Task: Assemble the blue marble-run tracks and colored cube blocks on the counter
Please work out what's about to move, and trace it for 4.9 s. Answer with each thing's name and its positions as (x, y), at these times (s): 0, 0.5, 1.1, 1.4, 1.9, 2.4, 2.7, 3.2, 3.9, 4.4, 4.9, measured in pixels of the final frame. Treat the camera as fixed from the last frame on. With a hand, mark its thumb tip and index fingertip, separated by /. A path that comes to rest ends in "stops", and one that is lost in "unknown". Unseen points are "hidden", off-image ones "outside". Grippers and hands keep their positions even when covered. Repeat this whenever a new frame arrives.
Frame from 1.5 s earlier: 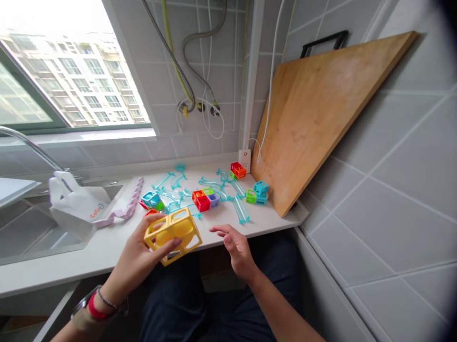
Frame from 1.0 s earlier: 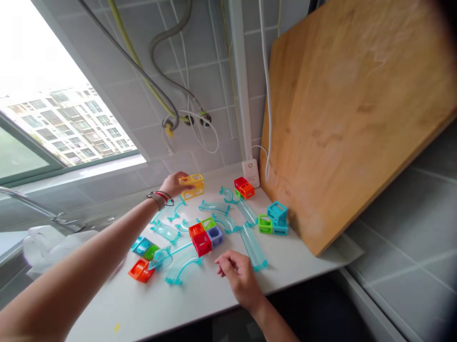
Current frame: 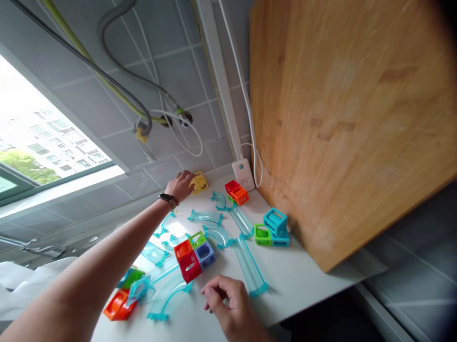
blue cube block: (112, 281) (112, 281) (112, 281) (112, 281) (112, 281) (112, 281) (112, 281) (124, 269) (75, 280) (49, 306) (180, 323)
left hand: (196, 185)/(197, 178) (195, 266)/(195, 265) outside outside outside outside/(129, 339) (106, 291)/(104, 272) (128, 277)/(127, 263) (65, 283)/(87, 270) (44, 317)/(56, 294) outside/(178, 301)
right hand: (207, 290)/(201, 300) (207, 289)/(203, 295) (203, 289)/(204, 291) (202, 291)/(205, 292) (197, 309)/(203, 307) (203, 294)/(210, 292) (201, 295)/(208, 293) (202, 292)/(209, 292) (201, 296)/(210, 292) (199, 297)/(207, 295) unknown

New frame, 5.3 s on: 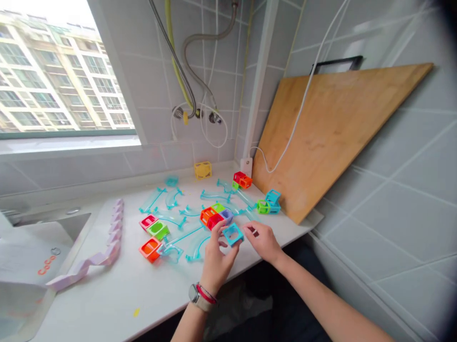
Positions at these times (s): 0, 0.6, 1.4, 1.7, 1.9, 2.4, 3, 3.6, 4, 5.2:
blue cube block: (232, 235) (234, 236) (241, 240) (241, 245) (239, 245) stops
blue cube block: (273, 198) (274, 197) (267, 208) (253, 236) (250, 239) (246, 242) (246, 236) stops
blue cube block: (274, 208) (274, 208) (274, 208) (274, 208) (274, 208) (274, 208) (274, 208) (277, 212) (279, 216) (244, 229)
left hand: (240, 242)/(228, 223) (239, 242)/(235, 228) (249, 247)/(243, 231) (253, 253)/(246, 234) (251, 253)/(245, 235) (249, 254)/(244, 236) (248, 251)/(242, 235) (247, 248)/(241, 227) stops
right hand: (245, 228)/(245, 230) (273, 202)/(283, 191) (273, 214)/(269, 199) (258, 246)/(247, 227) (255, 251)/(244, 231) (253, 254)/(243, 234) (270, 211)/(265, 204) (271, 207)/(262, 204) (275, 213)/(263, 202) (247, 241)/(235, 220)

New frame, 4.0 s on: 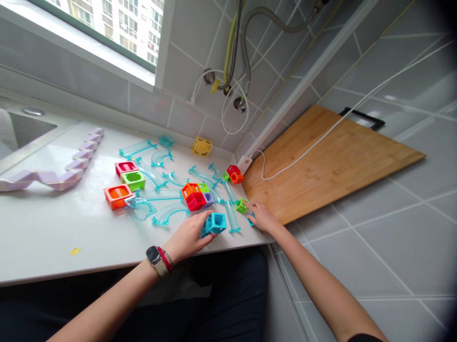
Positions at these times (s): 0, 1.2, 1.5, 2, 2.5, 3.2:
blue cube block: (251, 219) (223, 216) (224, 216) (225, 217) (225, 216) (233, 210)
right hand: (249, 216)/(243, 202) (220, 227)/(218, 204) (218, 229)/(217, 204) (218, 229)/(216, 204) (222, 228)/(218, 204) (231, 223)/(218, 198)

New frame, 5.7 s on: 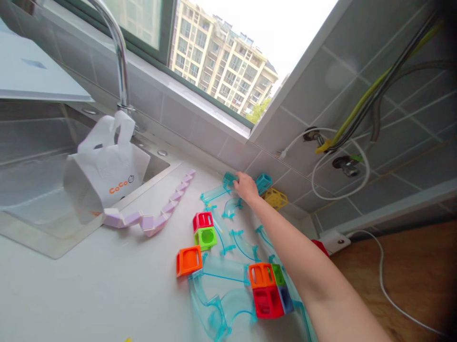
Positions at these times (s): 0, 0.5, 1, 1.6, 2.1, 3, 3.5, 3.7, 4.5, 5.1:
straight clear blue track: (217, 194) (215, 198) (270, 206) outside outside outside outside outside outside outside
right hand: (234, 182)/(234, 175) (222, 197)/(221, 198) (270, 215)/(266, 214) outside outside outside outside outside outside outside

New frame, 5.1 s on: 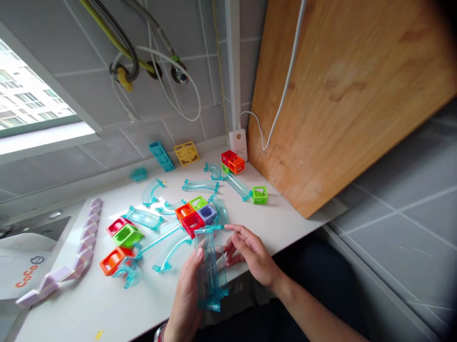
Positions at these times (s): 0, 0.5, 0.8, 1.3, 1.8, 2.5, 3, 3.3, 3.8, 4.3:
straight clear blue track: (208, 269) (137, 223) (93, 194) (107, 192) (114, 204) stops
straight clear blue track: (216, 264) (142, 218) (97, 190) (111, 191) (120, 204) stops
straight clear blue track: (159, 238) (159, 238) (159, 238) (159, 238) (159, 238) (159, 238) (159, 238) (162, 236) (145, 231) (111, 213)
right hand: (235, 238)/(224, 229) (221, 247)/(216, 250) (217, 229)/(213, 238) (216, 237)/(212, 245) (218, 237)/(214, 245) (219, 236)/(215, 243) (219, 237)/(215, 244) (219, 237)/(215, 245) (219, 236)/(215, 245) (222, 232)/(215, 236)

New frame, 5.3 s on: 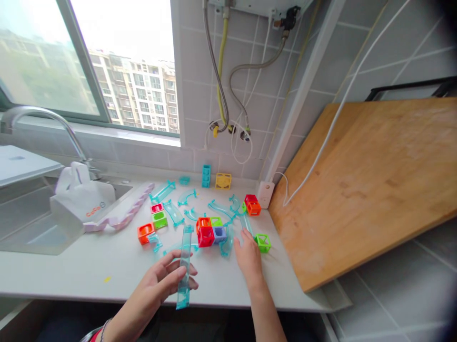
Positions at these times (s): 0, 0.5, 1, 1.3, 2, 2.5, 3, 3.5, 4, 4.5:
straight clear blue track: (185, 267) (181, 285) (206, 289) (205, 292) (199, 293) (200, 294) (203, 294) (209, 294) (214, 289) (215, 282)
straight clear blue track: (247, 223) (244, 225) (242, 225) (246, 227) (245, 229) (243, 227) (243, 232) (245, 234) (245, 238) (243, 242)
red, orange and green cube cluster: (251, 204) (247, 205) (248, 206) (249, 208) (249, 208) (249, 208) (249, 208) (251, 210) (255, 223) (255, 223)
left hand: (187, 265)/(191, 257) (185, 279)/(188, 270) (207, 283)/(211, 275) (206, 286)/(210, 279) (201, 286)/(204, 279) (202, 288)/(205, 281) (205, 288)/(207, 281) (211, 289)/(211, 283) (216, 281)/(217, 278) (216, 275)/(217, 271)
right hand: (238, 239)/(238, 230) (244, 241)/(244, 228) (248, 236)/(248, 230) (249, 241)/(257, 228) (245, 242)/(252, 239) (253, 236)/(247, 239) (252, 236)/(250, 246) (253, 248)/(255, 232) (254, 248)/(253, 236) (265, 234)/(253, 245)

